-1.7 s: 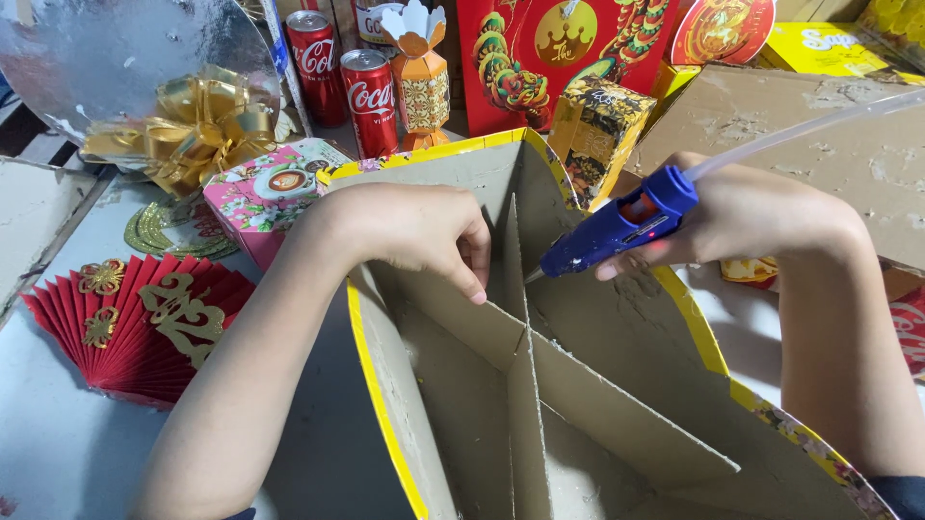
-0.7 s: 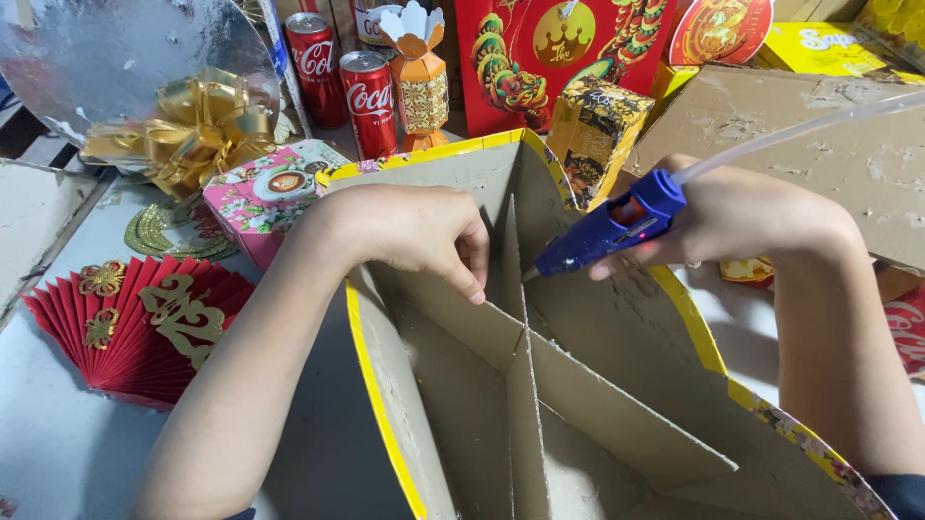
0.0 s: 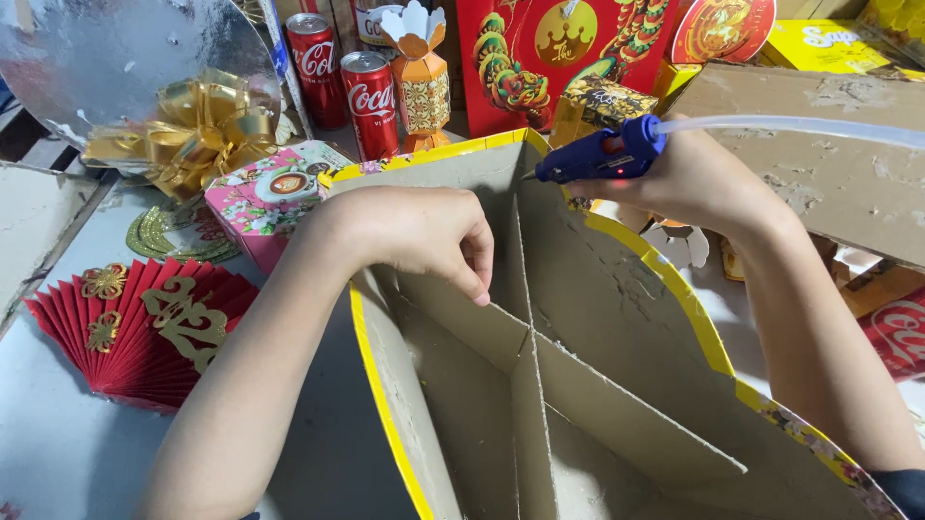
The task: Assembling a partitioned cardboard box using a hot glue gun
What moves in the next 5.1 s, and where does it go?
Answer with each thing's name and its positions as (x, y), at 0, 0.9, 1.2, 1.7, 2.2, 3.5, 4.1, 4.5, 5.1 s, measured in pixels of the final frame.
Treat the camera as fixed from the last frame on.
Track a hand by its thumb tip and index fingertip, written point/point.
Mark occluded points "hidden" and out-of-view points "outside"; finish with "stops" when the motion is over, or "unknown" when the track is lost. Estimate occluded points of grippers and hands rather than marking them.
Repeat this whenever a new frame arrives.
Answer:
blue hot glue gun: (604, 155) (594, 162) (600, 156) (597, 164) (601, 167) (600, 171) (606, 171) stops
left hand: (481, 300)/(474, 298) (481, 300)/(474, 295) (480, 300)/(473, 296) (480, 300)/(473, 297) (480, 300)/(473, 296) (481, 300)/(474, 296) (481, 301)/(472, 297) (476, 297)/(475, 303) (423, 150)/(437, 181)
right hand: (574, 193)/(579, 168) (568, 208)/(602, 199) (571, 203)/(588, 182) (570, 210)/(598, 194) (573, 214)/(597, 198) (573, 217)/(595, 202) (581, 218)/(596, 199) stops

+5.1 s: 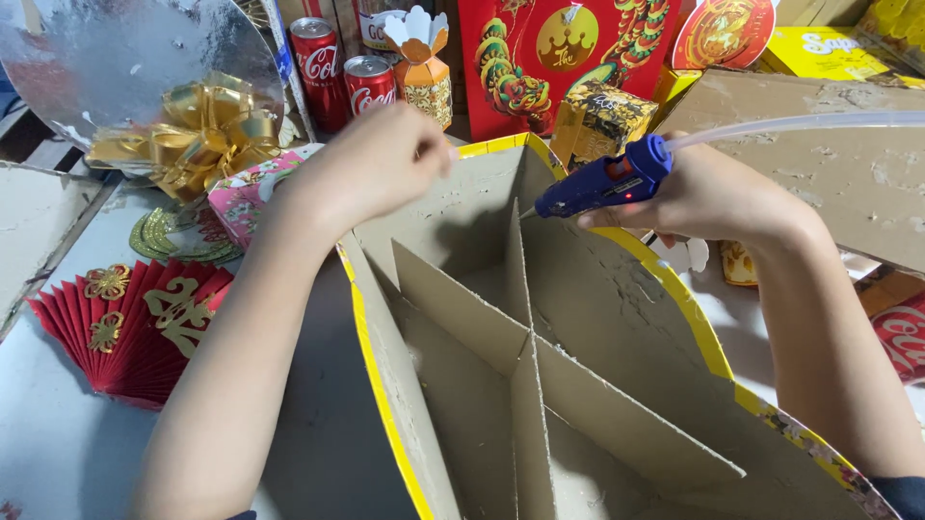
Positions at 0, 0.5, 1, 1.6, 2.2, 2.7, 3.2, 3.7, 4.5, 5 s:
left hand: (427, 155)/(440, 186) (432, 163)/(449, 149) stops
right hand: (587, 229)/(599, 201) (584, 232)/(591, 206) (588, 230)/(601, 206) (591, 234)/(603, 212) (590, 231)/(599, 209) (592, 233)/(599, 210) (592, 234)/(604, 212) (592, 241)/(617, 227) (591, 237)/(600, 215) (594, 247)/(628, 239)

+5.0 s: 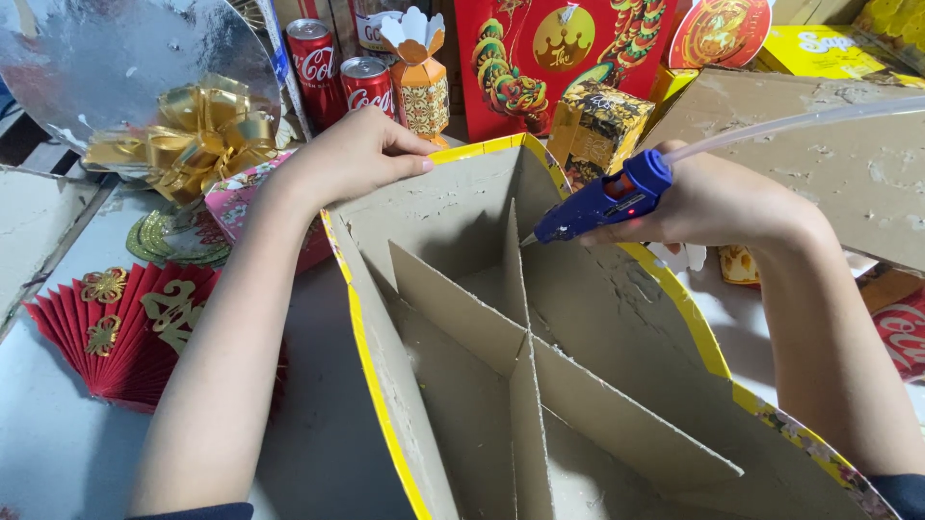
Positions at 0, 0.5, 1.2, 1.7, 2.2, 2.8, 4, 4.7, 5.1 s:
blue hot glue gun: (607, 199) (608, 204) (613, 202) (612, 208) (617, 212) (619, 221) (620, 228) (620, 233) (624, 237)
left hand: (427, 168)/(441, 153) (427, 167)/(441, 153) (428, 169)/(440, 153) (427, 168)/(441, 152) (427, 168)/(441, 154) (475, 276)/(490, 280) (454, 276)/(462, 284) stops
right hand: (591, 247)/(624, 240) (595, 252)/(619, 242) (594, 252)/(633, 242) (595, 256)/(644, 249) (601, 255)/(623, 248) (604, 271)/(629, 261) (604, 290)/(628, 263) (606, 292)/(636, 269) (607, 298)/(630, 258)

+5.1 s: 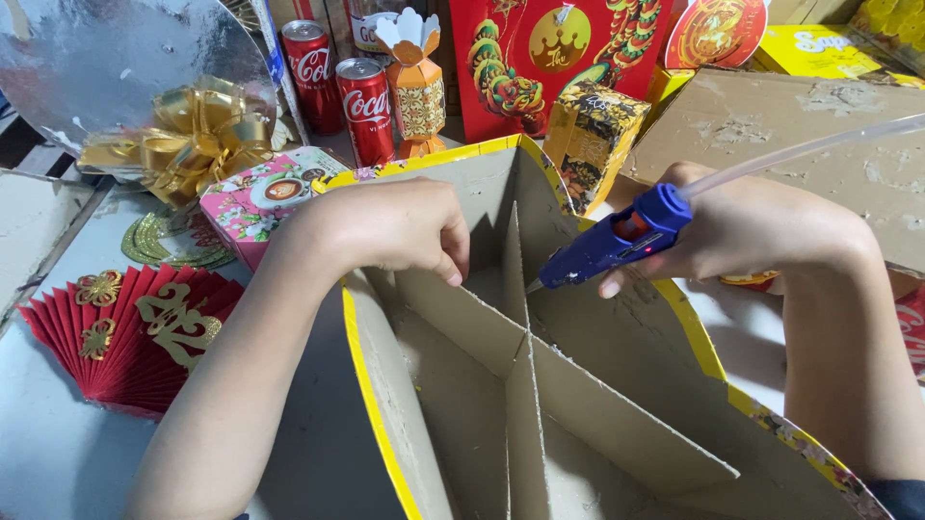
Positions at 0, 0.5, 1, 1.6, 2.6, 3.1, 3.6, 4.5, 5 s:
blue hot glue gun: (622, 237) (624, 241) (628, 256) (620, 259) (798, 10) (864, 11) (917, 8) (907, 10) (453, 25)
yellow-rimmed cardboard box with dividers: (542, 358) (542, 358) (542, 358) (542, 358) hidden (506, 458) (557, 475) (576, 392) (594, 416)
right hand: (604, 299)/(627, 258) (605, 302)/(644, 266) (615, 319)/(647, 267) (609, 318)/(650, 267) (760, 39)/(746, 22) outside outside outside unknown

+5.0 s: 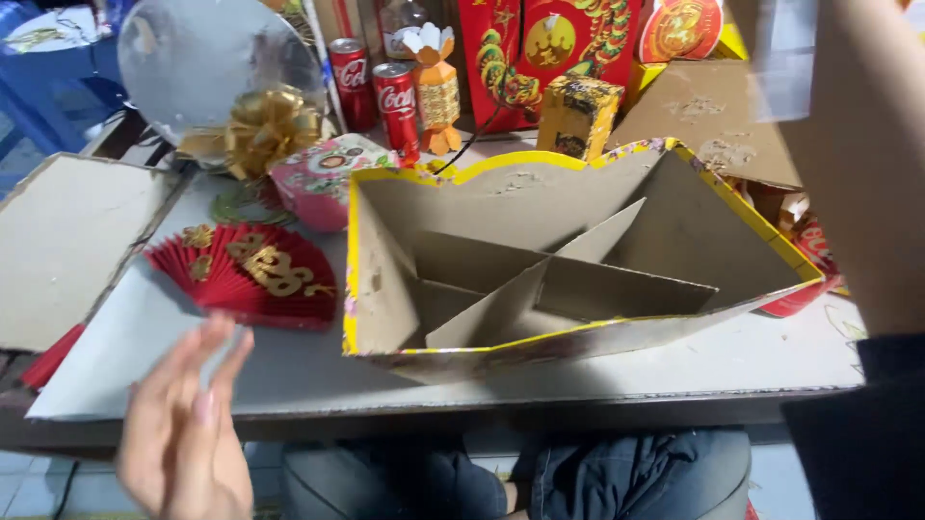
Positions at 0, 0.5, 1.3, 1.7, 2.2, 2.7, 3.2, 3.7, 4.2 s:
blue hot glue gun: (459, 22) (10, 53) (158, 324) (158, 318) (152, 322) (152, 322) hidden hidden hidden
brown cardboard sheet with torn patches: (730, 123) (730, 123) (730, 123) (730, 123) (730, 123) (730, 123) (730, 123) (835, 104) outside
left hand: (209, 397)/(193, 340) outside/(151, 476) outside/(142, 512) (157, 517)/(157, 466) (228, 385)/(265, 343) (347, 148)/(354, 175) (334, 215)/(336, 231) (238, 302)/(283, 287) (222, 130)/(318, 105)

